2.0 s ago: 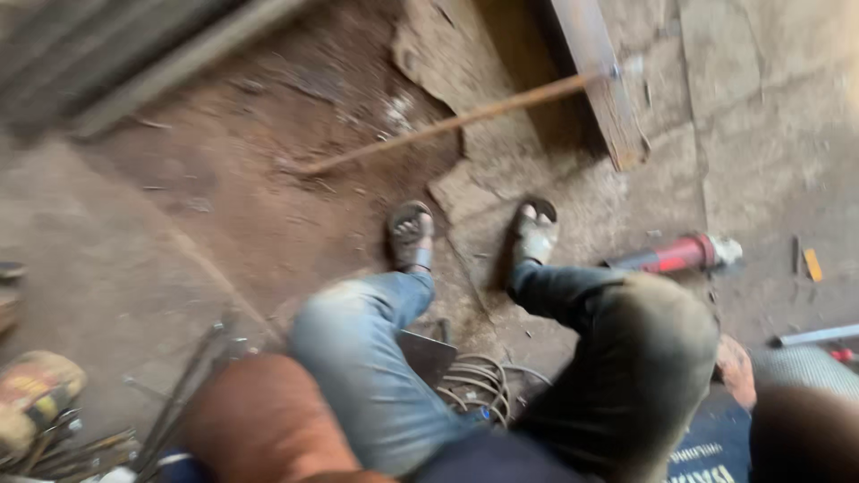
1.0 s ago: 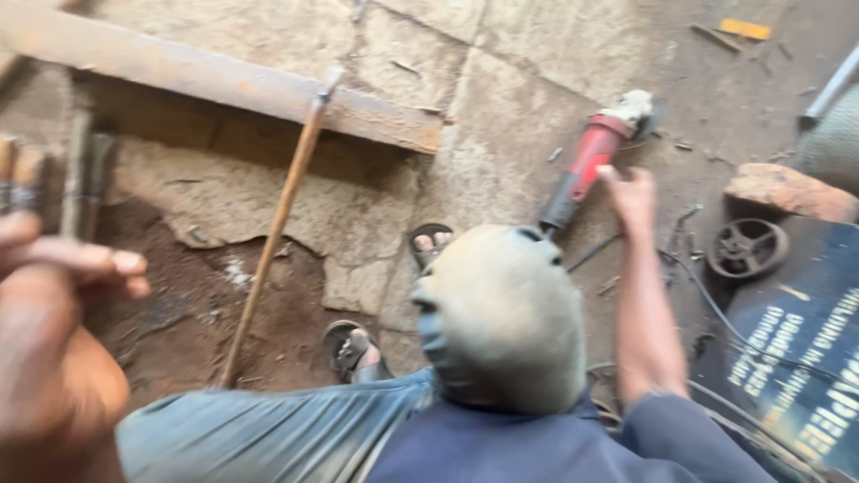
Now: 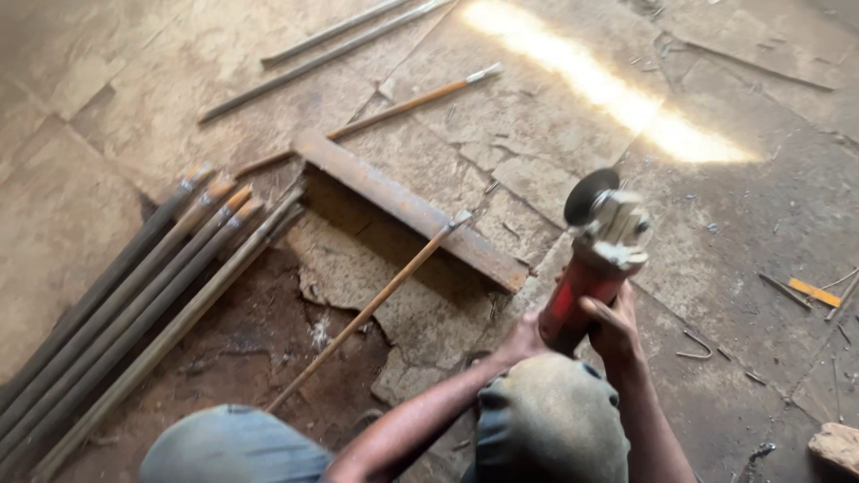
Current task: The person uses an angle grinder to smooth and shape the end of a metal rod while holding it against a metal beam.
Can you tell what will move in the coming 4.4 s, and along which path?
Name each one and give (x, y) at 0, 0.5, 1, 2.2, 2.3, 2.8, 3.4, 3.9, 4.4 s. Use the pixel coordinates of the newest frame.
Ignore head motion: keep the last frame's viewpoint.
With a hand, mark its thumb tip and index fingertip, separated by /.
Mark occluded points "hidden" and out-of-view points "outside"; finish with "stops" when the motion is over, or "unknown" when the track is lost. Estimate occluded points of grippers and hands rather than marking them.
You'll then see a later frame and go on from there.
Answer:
red angle grinder: (595, 268) (594, 318) (547, 298) (380, 270) (375, 276) (379, 278) (391, 262) stops
rusty orange metal rod: (372, 309) (372, 309) (372, 309) (372, 309) (372, 309) (386, 350) (392, 355) stops
left hand: (566, 356)/(554, 310) (553, 324)/(556, 279) (501, 385)/(526, 337) (452, 339)/(448, 323) (387, 325)/(376, 322) (404, 319)/(398, 334) (410, 322)/(403, 338) stops
right hand: (584, 303)/(572, 266) (602, 324)/(605, 284) (588, 323)/(592, 282) (482, 272)/(484, 247) (482, 281)/(486, 250) (478, 284)/(486, 241) (478, 268)/(482, 221) (476, 270)/(478, 226) (476, 269)/(477, 226)

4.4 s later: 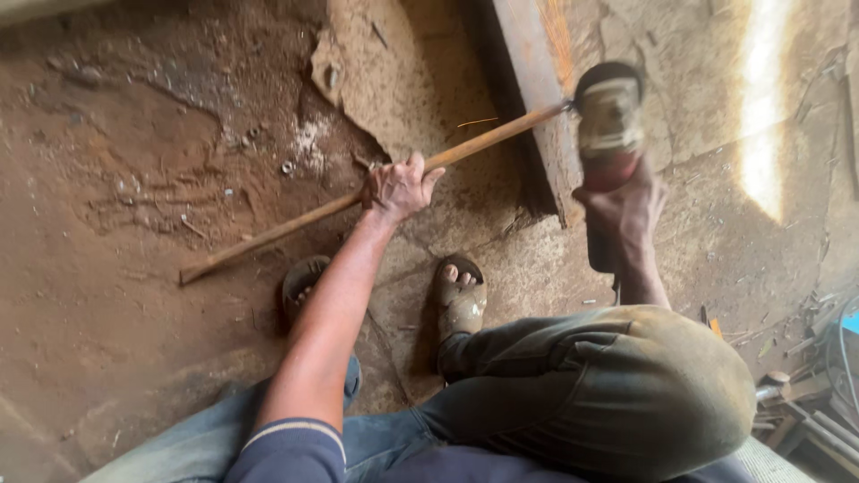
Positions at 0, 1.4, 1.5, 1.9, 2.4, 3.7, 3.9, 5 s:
red angle grinder: (611, 156) (603, 178) (601, 179) (608, 183) (610, 174) (603, 156) stops
rusty orange metal rod: (389, 184) (411, 173) (410, 172) (412, 171) (410, 176) (402, 181) stops
left hand: (441, 168)/(416, 177) (437, 167)/(408, 182) (436, 167)/(408, 181) (435, 168)/(405, 183) (434, 172)/(404, 185) (428, 171)/(406, 173) (429, 173)/(407, 174) (424, 168)/(398, 179)
right hand: (583, 192)/(625, 152) (579, 210)/(623, 160) (578, 213)/(621, 161) (582, 210)/(632, 159) (585, 203)/(630, 151) (584, 191)/(629, 133) (580, 183)/(632, 131) (587, 189)/(635, 131)

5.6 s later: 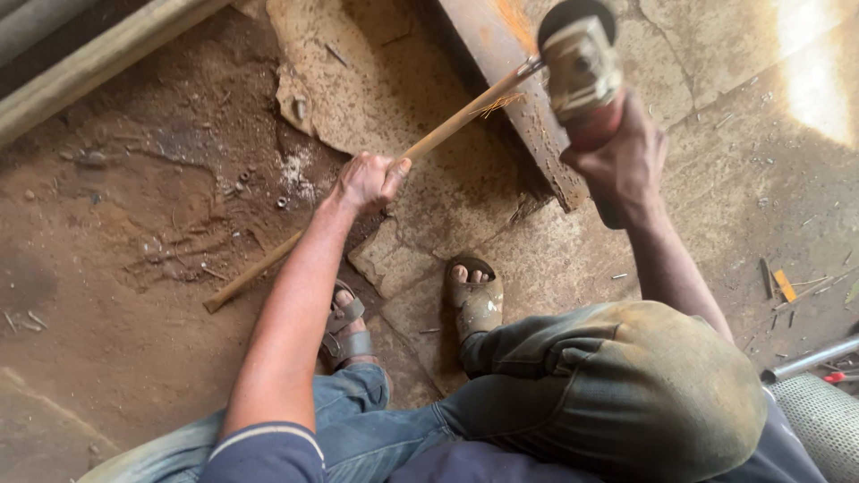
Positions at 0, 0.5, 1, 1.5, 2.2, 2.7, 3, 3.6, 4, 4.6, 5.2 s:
red angle grinder: (587, 105) (571, 117) (583, 108) (582, 102) (579, 110) (591, 96) (582, 100) (578, 107) (580, 93) stops
rusty orange metal rod: (389, 172) (389, 169) (387, 163) (386, 164) (386, 157) stops
left hand: (406, 159)/(388, 183) (404, 158)/(391, 165) (401, 151)/(389, 171) (404, 145)/(388, 170) (405, 146)/(390, 170) (403, 140)/(386, 170) (402, 141)/(383, 170) (400, 135)/(378, 169) (398, 131)/(377, 167) (395, 132)/(375, 167) (402, 132)/(383, 152)
right hand: (572, 152)/(609, 89) (566, 163)/(606, 87) (570, 152)/(613, 79) (574, 147)/(618, 72) (572, 148)/(616, 74) (575, 141)/(617, 72) (574, 138)/(610, 70) (570, 148)/(609, 75) (568, 140)/(610, 67) (566, 139)/(608, 59) (565, 148)/(607, 81)

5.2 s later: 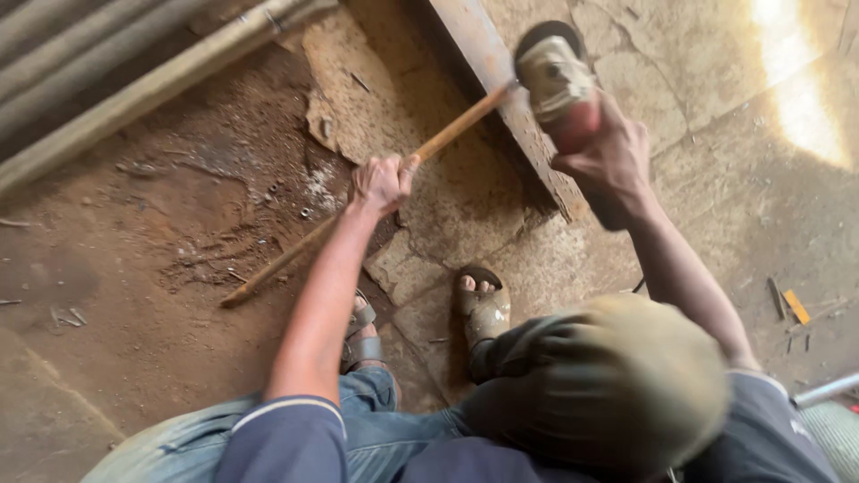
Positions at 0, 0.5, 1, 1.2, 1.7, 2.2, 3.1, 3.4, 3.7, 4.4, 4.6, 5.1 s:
red angle grinder: (568, 110) (694, 224) (695, 218) (689, 210) (663, 156) (669, 163) (610, 167) (606, 166) (603, 168) (614, 166) (597, 172) (593, 172)
rusty orange metal rod: (396, 176) (398, 82) hidden hidden hidden hidden hidden hidden hidden hidden hidden hidden
grey-brown metal rod: (148, 91) (148, 91) (148, 91) (148, 91) (148, 91) (190, 82) (407, 188) stops
left hand: (412, 157)/(395, 177) (422, 79)/(402, 88) outside (226, 4)/outside (169, 97)/(134, 58) (185, 113)/(183, 113) (435, 181)/(414, 189) (437, 182)/(417, 188) stops
right hand: (563, 162)/(597, 99) (657, 248)/(695, 216) (657, 245)/(693, 214) (658, 238)/(688, 203) (633, 204)/(642, 185) (636, 209)/(657, 177) (588, 210)/(634, 147) (585, 207)/(632, 141) (581, 205)/(628, 142) (587, 204)/(633, 149) (580, 203)/(624, 144) (574, 203)/(618, 152)

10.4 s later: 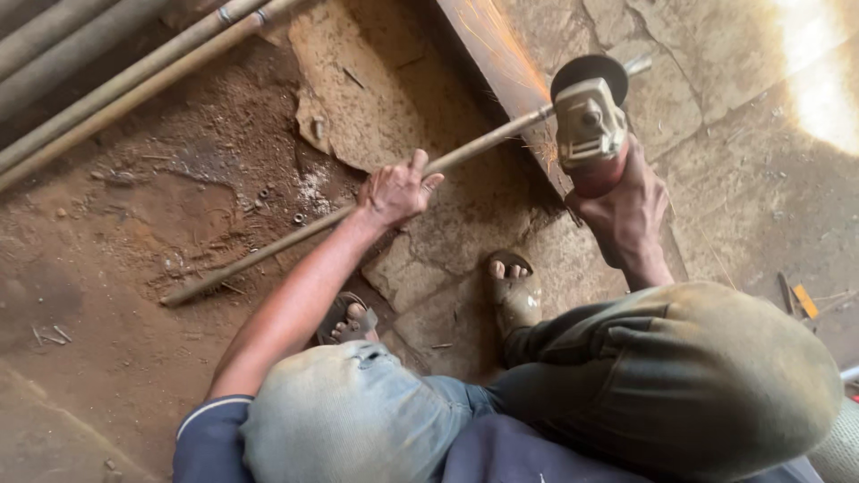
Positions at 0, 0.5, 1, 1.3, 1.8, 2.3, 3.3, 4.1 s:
red angle grinder: (593, 154) (587, 167) (574, 166) (572, 166) (572, 166) (683, 180) (651, 175) (640, 177)
grey-brown metal rod: (407, 180) (415, 185) (414, 179) (412, 179) (404, 186) (374, 141) hidden hidden
tan-brown metal rod: (145, 93) (145, 93) (145, 93) (145, 93) (145, 93) (145, 93) (145, 93) (388, 178)
left hand: (440, 177)/(417, 176) (444, 179)/(420, 177) (444, 173)/(421, 174) (442, 173)/(422, 174) (438, 178)/(419, 177) (378, 146)/(360, 154) (191, 106)/(135, 65) (407, 168)/(404, 160)
right hand: (576, 195)/(618, 136) (571, 196)/(612, 138) (564, 196)/(604, 142) (555, 193)/(604, 137) (560, 198)/(601, 140) (636, 210)/(699, 170) (609, 207)/(666, 167) (602, 213)/(651, 171)

